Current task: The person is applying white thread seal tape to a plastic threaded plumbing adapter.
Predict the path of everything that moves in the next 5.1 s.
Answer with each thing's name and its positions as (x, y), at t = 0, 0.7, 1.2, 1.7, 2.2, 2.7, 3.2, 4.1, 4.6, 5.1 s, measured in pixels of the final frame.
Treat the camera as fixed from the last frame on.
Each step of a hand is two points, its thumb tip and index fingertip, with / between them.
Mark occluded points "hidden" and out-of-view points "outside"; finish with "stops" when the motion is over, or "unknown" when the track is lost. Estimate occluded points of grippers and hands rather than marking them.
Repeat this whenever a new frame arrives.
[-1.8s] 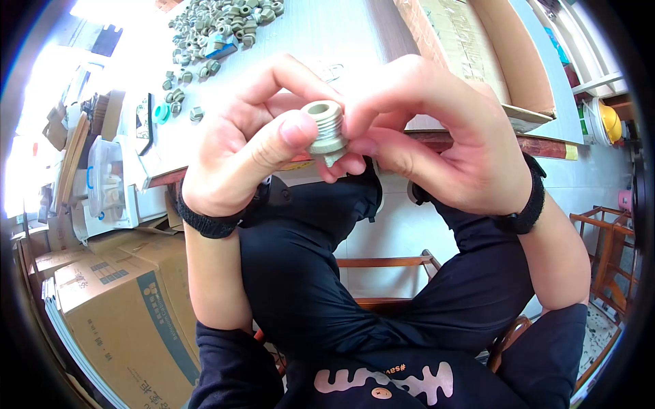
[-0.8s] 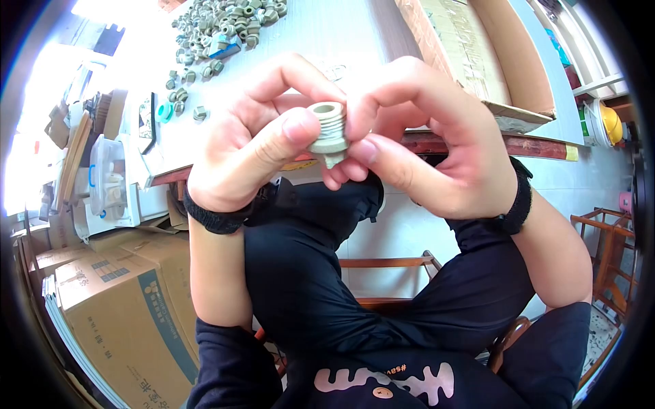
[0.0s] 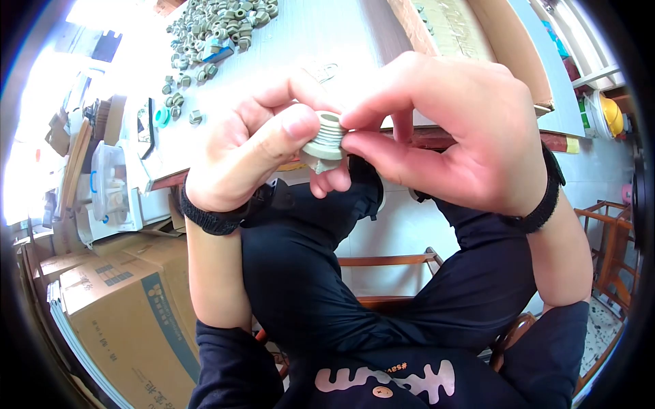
gray-green threaded plastic adapter: (324, 140) (331, 139) (346, 139) (353, 145) (382, 145) (414, 102) (453, 97) (435, 109) (436, 106) (425, 114)
white thread seal tape strand: (329, 136) (333, 134) (349, 134) (356, 141) hidden hidden hidden hidden hidden hidden
left hand: (301, 114)/(333, 115) (302, 119)/(335, 112) (328, 120)/(353, 111) (331, 119)/(364, 119) (366, 112)/(387, 121) (411, 128)/(390, 45) (403, 103)/(412, 58) (417, 89)/(414, 69) (411, 117)/(422, 78) (422, 118)/(410, 86)
right hand: (373, 135)/(359, 116) (373, 140)/(370, 120) (384, 136)/(389, 122) (397, 147)/(404, 134) (417, 135)/(421, 129) (475, 134)/(473, 100) (499, 128)/(486, 99) (455, 142)/(453, 95) (460, 138)/(458, 88) (448, 141)/(445, 102)

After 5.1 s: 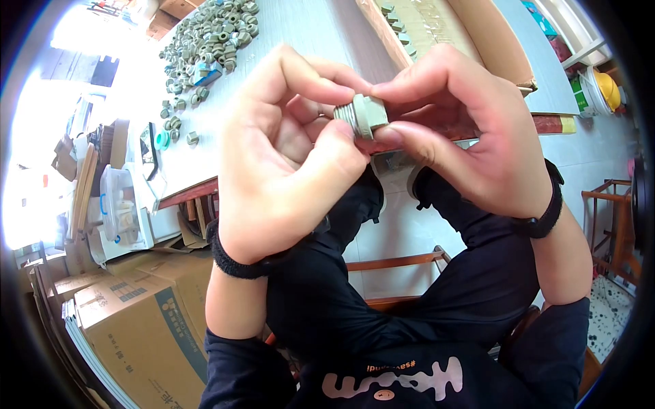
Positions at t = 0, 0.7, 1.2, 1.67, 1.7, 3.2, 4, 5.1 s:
gray-green threaded plastic adapter: (361, 116) (361, 112) (366, 118) (367, 103) (367, 102) (401, 111) (416, 160) (425, 161)
left hand: (348, 121)/(341, 93) (347, 127)/(340, 91) (361, 128)/(348, 88) (343, 125)/(337, 81) (343, 123)/(337, 79) (379, 147)/(384, 113) (415, 184)/(410, 148) (444, 189)/(411, 165)
right hand: (395, 137)/(385, 100) (396, 126)/(383, 92) (403, 139)/(386, 98) (406, 116)/(381, 73) (406, 114)/(381, 71) (419, 97)/(385, 95) (422, 127)/(405, 152) (440, 127)/(421, 145)

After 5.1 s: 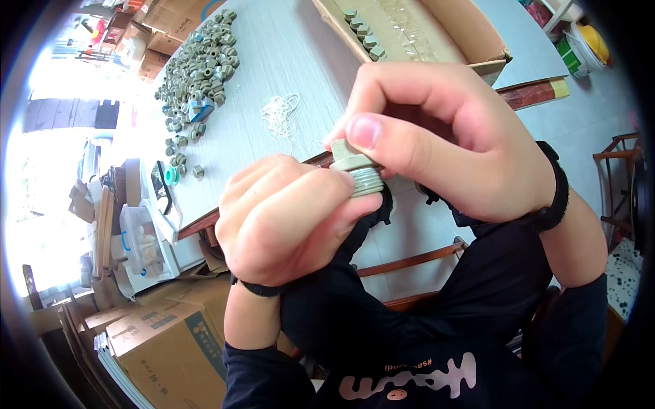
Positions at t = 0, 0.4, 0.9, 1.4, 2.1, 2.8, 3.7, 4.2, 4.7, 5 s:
gray-green threaded plastic adapter: (357, 170) (361, 165) (365, 181) (339, 161) (318, 153) (335, 154) (317, 188) (315, 180) (310, 188) (310, 193)
white thread seal tape strand: (365, 179) (368, 174) (375, 190) (344, 178) (330, 165) (342, 170) (315, 180) (316, 169) (314, 179) (315, 184)
left hand: (388, 191)/(337, 177) (368, 192)/(329, 168) (398, 202)/(352, 190) (376, 209)/(294, 98) (337, 166)/(289, 115) (349, 169)/(314, 109) (340, 219)/(330, 136) (337, 210)/(329, 143) (336, 208)/(321, 147) (336, 210)/(323, 149)
right hand: (362, 135)/(357, 154) (370, 135)/(372, 151) (366, 145)/(373, 171) (365, 115)/(325, 121) (355, 143)/(347, 144) (360, 121)/(368, 137) (364, 181)/(334, 175) (361, 178)/(342, 167) (358, 189)/(336, 176) (364, 190)/(331, 179)

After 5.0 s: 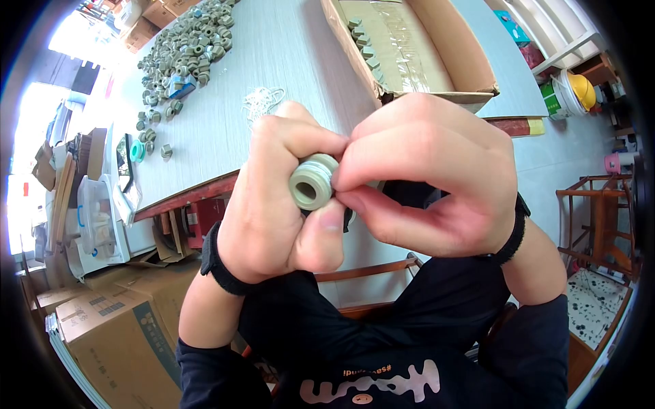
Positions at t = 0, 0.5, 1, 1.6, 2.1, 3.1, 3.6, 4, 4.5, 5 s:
gray-green threaded plastic adapter: (313, 182) (309, 187) (308, 185) (323, 187) (334, 201) (337, 189) (330, 186) (344, 193) (336, 190) (352, 195)
white thread seal tape strand: (320, 174) (322, 188) (321, 188) (337, 198) (349, 205) (338, 196) (334, 194) (345, 200) (340, 197) (353, 202)
left hand: (331, 204)/(333, 141) (321, 207)/(324, 159) (314, 203)/(313, 157) (371, 245)/(335, 155) (374, 269)/(320, 157) (376, 248)/(319, 167) (374, 247)/(317, 168) (381, 245)/(324, 177) (380, 242)/(320, 172) (388, 238)/(332, 180)
right hand: (365, 187)/(350, 169) (355, 211)/(347, 189) (354, 209)/(346, 178) (375, 218)/(362, 200) (385, 209)/(376, 179) (386, 206)/(385, 190) (380, 197)/(377, 179) (380, 200)/(383, 186) (389, 200)/(389, 184) (379, 209)/(389, 190)

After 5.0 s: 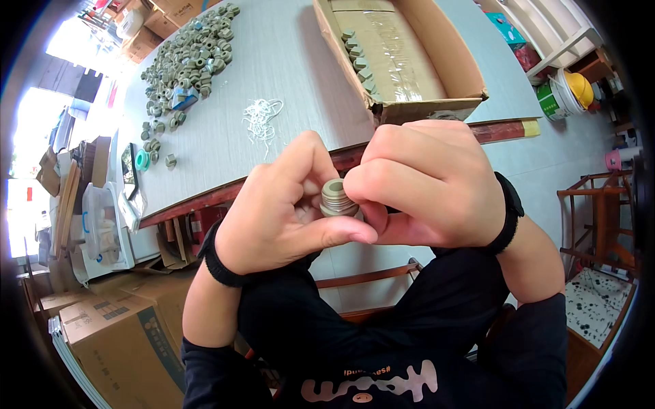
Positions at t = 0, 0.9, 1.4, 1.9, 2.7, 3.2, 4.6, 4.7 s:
gray-green threaded plastic adapter: (338, 199) (347, 216) (344, 220) (340, 186) (333, 172) (335, 167) (309, 163) (311, 164)
white thread seal tape strand: (339, 206) hidden hidden (350, 180) (347, 169) (360, 140) (383, 121) (381, 142)
left hand: (372, 239)/(321, 187) (363, 242)/(347, 205) (345, 242)/(350, 217) (347, 208)/(335, 164) (341, 196)/(328, 150) (327, 190)/(327, 142) (336, 189)/(281, 152) (337, 193)/(281, 155)
right hand: (363, 212)/(369, 194) (369, 214)/(368, 203) (379, 213)/(369, 207) (384, 184)/(373, 161) (375, 161)/(364, 139) (385, 125)/(371, 122) (411, 92)/(402, 107) (404, 101)/(396, 123)

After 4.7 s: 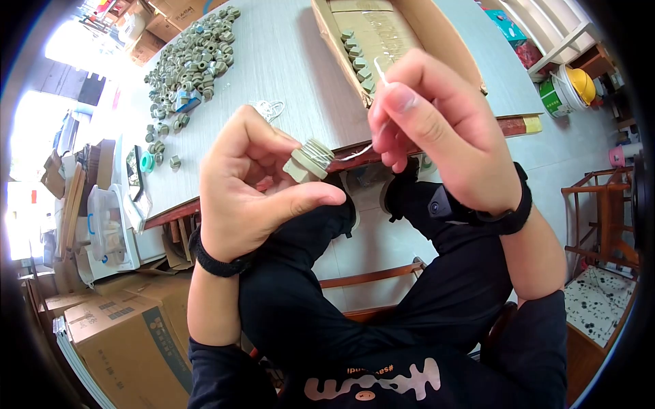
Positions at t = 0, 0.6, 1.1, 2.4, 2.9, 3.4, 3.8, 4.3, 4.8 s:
gray-green threaded plastic adapter: (308, 162) (316, 180) (309, 147) (207, 127) (173, 137) (160, 144) (153, 167) (167, 177) (181, 197)
white thread seal tape strand: (372, 138) (354, 184) (357, 177) hidden hidden hidden hidden hidden hidden
left hand: (333, 190)/(279, 153) (345, 207)/(292, 169) (318, 148)/(289, 151) (193, 120)/(205, 135) (154, 126)/(174, 145) (137, 137)/(167, 156) (126, 162)/(151, 179) (147, 172)/(161, 184) (150, 171)/(177, 200)
right hand: (393, 97)/(388, 119) (357, 173)/(339, 164) (353, 169)/(348, 158) (233, 88)/(245, 95) (188, 133)/(174, 124) (185, 147)/(168, 143) (186, 166)/(145, 152) (201, 162)/(163, 164) (216, 188)/(172, 185)

